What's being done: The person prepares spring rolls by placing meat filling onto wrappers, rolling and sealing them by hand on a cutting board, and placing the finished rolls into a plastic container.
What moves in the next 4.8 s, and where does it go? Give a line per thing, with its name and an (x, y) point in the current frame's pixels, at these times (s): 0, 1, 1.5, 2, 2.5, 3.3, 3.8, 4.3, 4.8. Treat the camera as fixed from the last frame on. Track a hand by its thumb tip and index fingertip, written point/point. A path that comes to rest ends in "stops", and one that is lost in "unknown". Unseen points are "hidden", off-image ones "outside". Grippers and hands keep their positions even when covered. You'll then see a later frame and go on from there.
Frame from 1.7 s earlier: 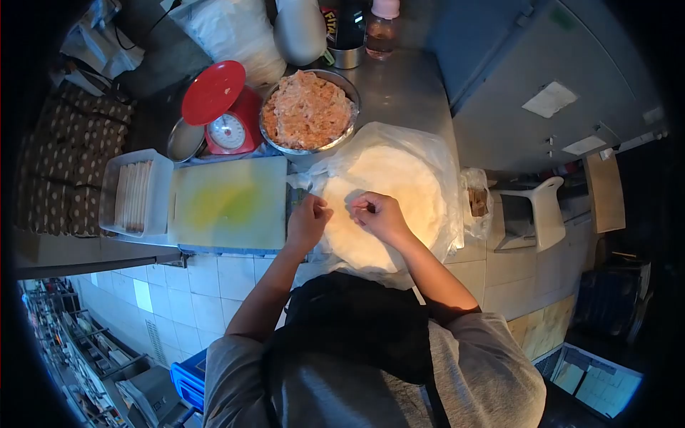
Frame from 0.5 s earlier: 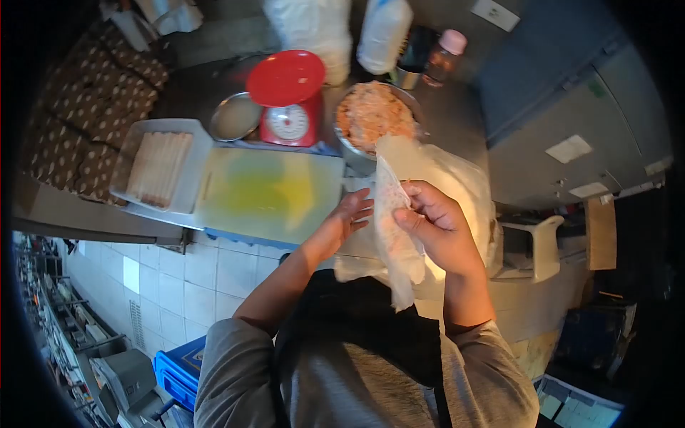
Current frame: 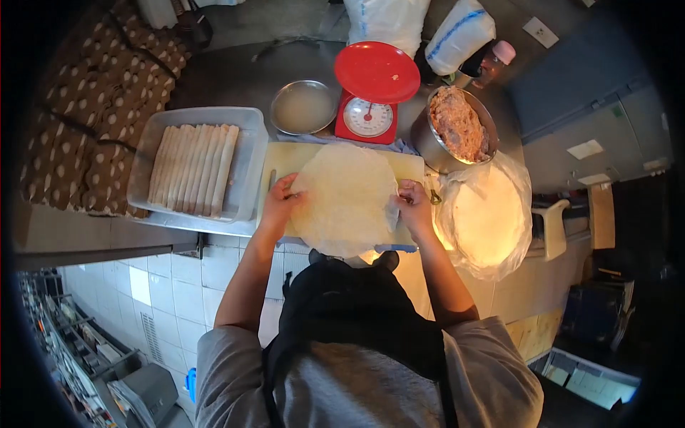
portion of minced meat filling: hidden hidden hidden hidden hidden hidden hidden (479, 121) (456, 70)
left hand: (304, 193)/(298, 173) (299, 199)/(297, 181) (331, 190)/(331, 172) (438, 144)/(419, 126) (436, 131)/(420, 118) (435, 133)/(418, 117) (436, 132)/(420, 115) (437, 133)/(421, 114) (416, 178)/(401, 149)
right hand: (395, 195)/(402, 181) (405, 197)/(403, 186) (466, 156)/(465, 142) (456, 148)/(453, 144) (453, 118)/(449, 112) (458, 107)/(455, 105) (453, 106)/(452, 104) (468, 123)/(467, 111) (456, 70)/(452, 53)

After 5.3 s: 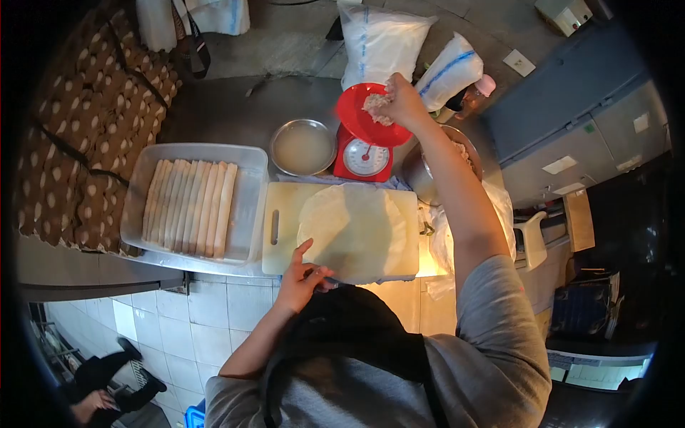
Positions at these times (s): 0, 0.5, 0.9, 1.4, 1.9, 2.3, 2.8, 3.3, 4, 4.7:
portion of minced meat filling: (378, 107) (381, 112) (381, 112) (381, 112) (381, 112) (381, 112) (381, 112) (364, 117) (347, 234) (358, 235)
left hand: (324, 269)/(310, 242) (314, 273)/(309, 251) (325, 280)/(326, 262) (317, 284)/(316, 266) (314, 286)/(312, 269) (320, 288)/(320, 270) (322, 286)/(321, 270) (316, 287)/(313, 269) (346, 242)/(350, 218) (350, 245)/(357, 211)
right hand: (372, 109)/(389, 85) (444, 87)/(443, 91) (468, 162)/(468, 160) (384, 126)/(399, 102) (388, 123)/(395, 118) (455, 126)/(455, 126) (424, 107)/(428, 108) (353, 129)/(356, 114) (357, 247)/(351, 238) (358, 246)/(359, 220)

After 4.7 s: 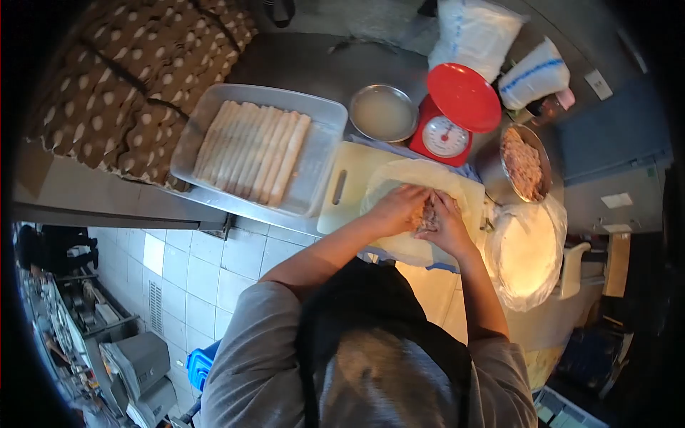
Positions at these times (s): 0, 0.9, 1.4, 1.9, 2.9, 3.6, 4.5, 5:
portion of minced meat filling: (424, 214) (425, 212) (419, 213) (401, 207) (419, 213) stops
left hand: (412, 223)/(428, 190) (406, 221)/(417, 204) (404, 220)/(414, 204) (389, 212)/(399, 199) (429, 226)/(440, 208) (444, 227)/(449, 215) (400, 225)/(412, 205) (433, 225)/(438, 211)
right hand: (421, 225)/(428, 199) (438, 218)/(437, 198) (428, 218)/(428, 210) (409, 217)/(409, 210) (448, 224)/(454, 212) (456, 230)/(459, 216) (440, 229)/(445, 213) (443, 227)/(448, 211)

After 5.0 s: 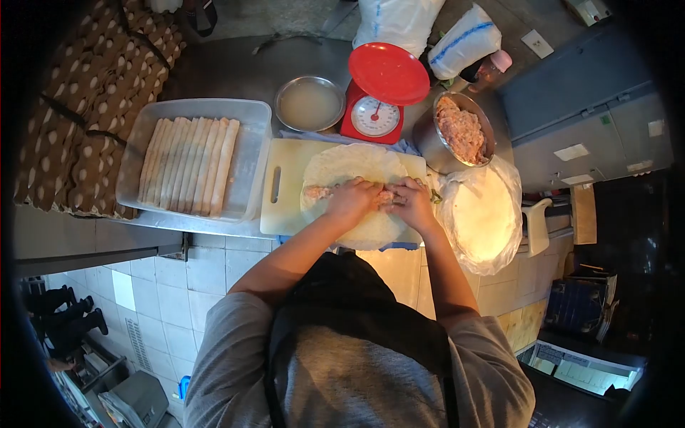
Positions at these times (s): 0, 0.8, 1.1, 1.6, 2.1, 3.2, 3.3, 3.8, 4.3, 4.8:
thin round spring roll wrapper: (356, 195) (356, 195) (356, 195) (356, 195) (356, 195) (357, 193) (362, 180) (356, 178) (357, 180) (357, 183)
left hand: (375, 206)/(379, 190) (314, 205)/(319, 187) (334, 203)/(338, 189) (365, 205)/(369, 192) (393, 208)/(397, 196) (312, 237)/(317, 220) (328, 246)/(341, 231) (356, 208)/(365, 187) (359, 210)/(364, 194) (333, 208)/(334, 193)
right hand: (387, 206)/(388, 189) (399, 207)/(403, 194) (372, 205)/(372, 194) (378, 204)/(382, 193) (403, 209)/(407, 191) (385, 228)/(381, 222) (390, 190)/(389, 185) (380, 203)/(374, 189) (379, 210)/(374, 193) (348, 212)/(349, 196)

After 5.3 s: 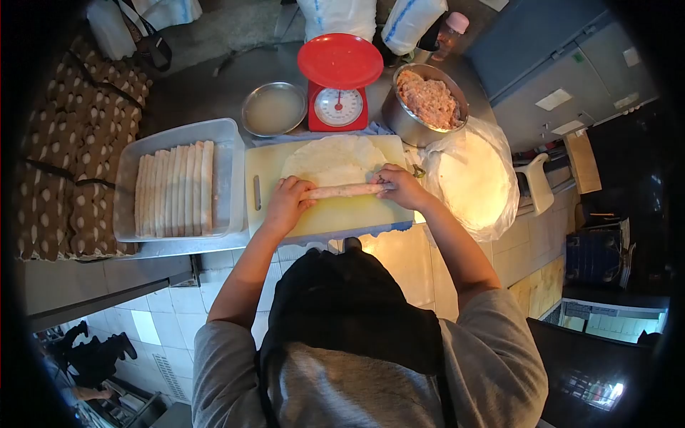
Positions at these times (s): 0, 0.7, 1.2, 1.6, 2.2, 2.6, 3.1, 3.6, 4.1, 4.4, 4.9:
thin round spring roll wrapper: (338, 178) (337, 179) (339, 181) (340, 173) (340, 164) (342, 161) (334, 162) (336, 155) (334, 178) (330, 181) (336, 179)
left hand: (312, 203)/(311, 189) (332, 206)/(330, 188) (309, 210)/(306, 193) (304, 185)/(305, 166) (335, 179)/(327, 142) (331, 178)/(335, 158) (284, 166)/(286, 156) (329, 165)/(330, 147) (329, 193)/(326, 172) (326, 193)/(316, 166) (326, 194)/(317, 164)
right hand: (379, 200)/(374, 185) (356, 204)/(351, 187) (381, 203)/(378, 186) (385, 174)/(382, 161) (358, 168)/(360, 137) (365, 174)/(357, 155) (379, 155)/(378, 148) (345, 162)/(340, 146) (334, 179)/(329, 162) (262, 135)/(267, 116) (334, 183)/(341, 160)

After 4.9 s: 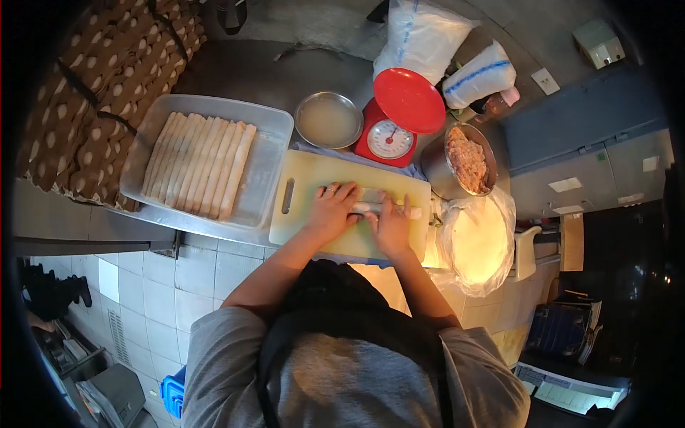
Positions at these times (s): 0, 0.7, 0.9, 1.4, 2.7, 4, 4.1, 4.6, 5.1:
thin round spring roll wrapper: (366, 207) (361, 207) (353, 207) (354, 209) (369, 209) (376, 203) (374, 202) (370, 240) (371, 237)
left hand: (356, 219)/(356, 189) (347, 216)/(347, 183) (333, 218)/(336, 197) (329, 217)/(334, 200) (361, 219)/(370, 210) (364, 204)/(365, 199) (365, 199)/(366, 192) (356, 248)/(364, 234) (370, 232)/(366, 227)
right hand: (367, 212)/(380, 192) (362, 188)/(374, 166) (325, 152)/(331, 129) (343, 216)/(346, 192) (323, 135)/(332, 117) (389, 218)/(390, 201) (390, 215)/(390, 200) (389, 249)/(389, 238) (382, 247)/(383, 236)

